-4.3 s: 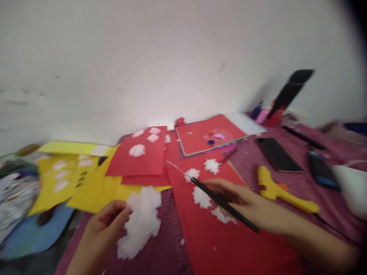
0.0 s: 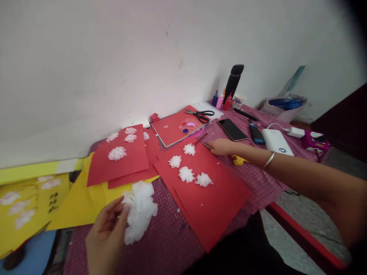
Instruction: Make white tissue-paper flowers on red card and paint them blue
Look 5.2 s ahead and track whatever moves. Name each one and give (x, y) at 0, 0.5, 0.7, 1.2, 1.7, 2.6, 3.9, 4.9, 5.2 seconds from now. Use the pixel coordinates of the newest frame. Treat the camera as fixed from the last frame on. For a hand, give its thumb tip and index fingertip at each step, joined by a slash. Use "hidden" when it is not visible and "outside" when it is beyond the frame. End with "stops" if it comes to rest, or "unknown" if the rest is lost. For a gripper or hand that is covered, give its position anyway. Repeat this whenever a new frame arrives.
yellow glue gun: (239, 160) (239, 160) (239, 160) (239, 160) (239, 160) (239, 160) (255, 167) (232, 194) (233, 195)
wooden stick: (207, 146) (217, 159) (218, 165) (219, 160) (221, 177) (221, 176) (215, 181) (213, 178) (212, 179)
red card with four white flowers: (202, 188) (200, 187) (197, 191) (198, 197) (200, 181) (199, 182) (202, 174) stops
left hand: (130, 208)/(122, 200) (146, 216)/(139, 211) (188, 210)/(189, 204) (181, 224)/(177, 220) (192, 206)/(192, 208) (199, 204)/(201, 212) (210, 180)/(207, 183) stops
right hand: (212, 150)/(210, 151) (224, 162)/(213, 161) (229, 168)/(217, 171) (230, 164)/(220, 166) (233, 177)/(217, 177) (229, 177)/(224, 182) (254, 170)/(251, 170) (233, 196)/(234, 194) (236, 194)/(237, 194)

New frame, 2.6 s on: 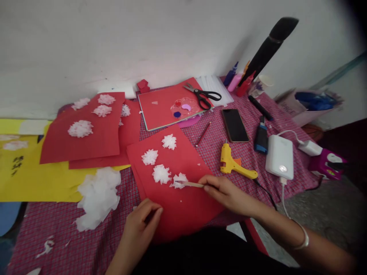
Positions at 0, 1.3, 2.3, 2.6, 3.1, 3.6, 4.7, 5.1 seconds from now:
yellow glue gun: (234, 164) (241, 184) (203, 204) (204, 204) (211, 204) stops
wooden stick: (197, 185) (189, 185) (189, 182) stops
red card with four white flowers: (172, 182) (173, 190) stops
left hand: (161, 210)/(162, 216) (185, 181)/(182, 184) (186, 179)/(180, 182) stops
right hand: (205, 188)/(198, 191) (237, 186)/(234, 184) (203, 205)/(205, 203) (208, 202)/(208, 203) (211, 204)/(211, 203) stops

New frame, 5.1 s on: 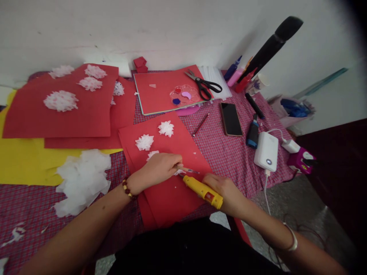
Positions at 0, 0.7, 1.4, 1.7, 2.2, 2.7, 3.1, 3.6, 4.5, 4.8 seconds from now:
yellow glue gun: (204, 192) (219, 188) (226, 162) stops
wooden stick: (185, 169) (181, 162) (179, 212) (157, 208) (171, 205) (162, 209) (177, 184) (174, 186) stops
small white tissue piece: hidden hidden hidden hidden hidden hidden hidden hidden (82, 198) (64, 204)
left hand: (179, 166)/(176, 170) (177, 161)/(182, 162) (159, 172)/(194, 177) (149, 207)/(182, 201) (62, 206)/(61, 212) (62, 210)/(58, 212) (69, 196)/(66, 202) (91, 204)/(81, 198) (81, 200)/(75, 208) (61, 209)/(48, 221)
right hand: (203, 192)/(205, 192) (212, 192)/(213, 189) (210, 188)/(207, 171) (175, 221)/(156, 221) (168, 214)/(158, 210) (161, 218)/(150, 222) (179, 188)/(168, 192) (172, 192)/(163, 197) (170, 194)/(161, 198) (171, 192)/(170, 200)

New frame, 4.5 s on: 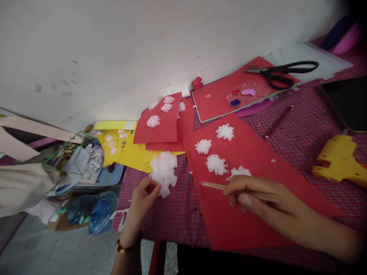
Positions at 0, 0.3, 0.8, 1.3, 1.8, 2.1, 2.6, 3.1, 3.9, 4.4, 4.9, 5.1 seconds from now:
wooden stick: (241, 191) (241, 191) (235, 187) (237, 183) (288, 188) (359, 202) (316, 208) (280, 206) (297, 214) (336, 214) (265, 161) (254, 160)
small white tissue piece: (161, 184) (153, 181) (191, 172) (195, 177) (220, 181) (246, 186) (257, 189) (248, 187) (248, 184) (250, 186) hidden hidden
left hand: (160, 185)/(157, 190) (152, 184)/(146, 190) (194, 172)/(194, 172) (185, 167)/(195, 172) (215, 185)/(218, 187) (246, 192)/(246, 200) (230, 169)/(234, 172) (226, 178)/(228, 181) (225, 181)/(225, 187) (228, 189)/(230, 191) (150, 169)/(152, 171) (162, 182)/(164, 184)
right hand: (235, 196)/(224, 198) (236, 194)/(236, 205) (242, 193)/(228, 196) (246, 186)/(232, 191) (299, 177)/(279, 185) (341, 193)/(321, 189) (313, 208)/(296, 203) (294, 220)/(275, 211) (301, 223)/(280, 213) (350, 217)/(312, 204) (258, 161)/(252, 165) (251, 160)/(247, 161)

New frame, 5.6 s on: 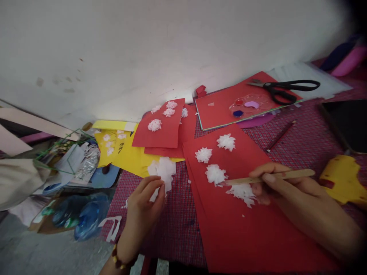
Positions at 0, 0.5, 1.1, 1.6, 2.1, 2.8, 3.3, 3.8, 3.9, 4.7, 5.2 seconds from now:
wooden stick: (268, 177) (282, 188) (274, 189) (275, 185) (275, 186) (262, 182) (267, 182) (270, 186) (267, 190) (313, 224) (257, 217)
small white tissue piece: (156, 193) (209, 179) (213, 182) (215, 178) (220, 193) (221, 196) (223, 192) (233, 205) (237, 212) (250, 196) (241, 205)
left hand: (162, 187)/(165, 186) (213, 179)/(210, 180) (208, 181)/(210, 171) (217, 182)/(208, 173) (224, 196)/(223, 184) (229, 200)/(209, 204) (224, 194)/(230, 196) (240, 210)/(229, 221) (244, 219)/(230, 230) (218, 190)/(221, 196) (221, 198)/(220, 205)
right hand: (261, 175)/(254, 179) (276, 185)/(260, 187) (266, 187)/(254, 190) (271, 184)/(256, 185) (271, 181)/(258, 191) (263, 171)/(261, 185) (262, 180)/(253, 180) (268, 186)/(256, 186) (263, 190)/(256, 192) (301, 221)/(276, 208) (274, 239)/(256, 231)

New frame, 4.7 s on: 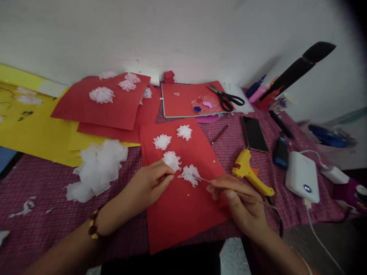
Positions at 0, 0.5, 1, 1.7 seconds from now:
wooden stick: (232, 191) (197, 194) (197, 191) (222, 161)
small white tissue piece: (196, 177) (187, 186) (188, 181) (191, 184)
left hand: (171, 175)/(173, 180) (171, 183)/(170, 189) (172, 182)/(170, 188) (171, 187)/(172, 191)
right hand: (226, 190)/(214, 183) (206, 207)/(196, 205) (205, 205)/(195, 201) (223, 153)/(216, 160)

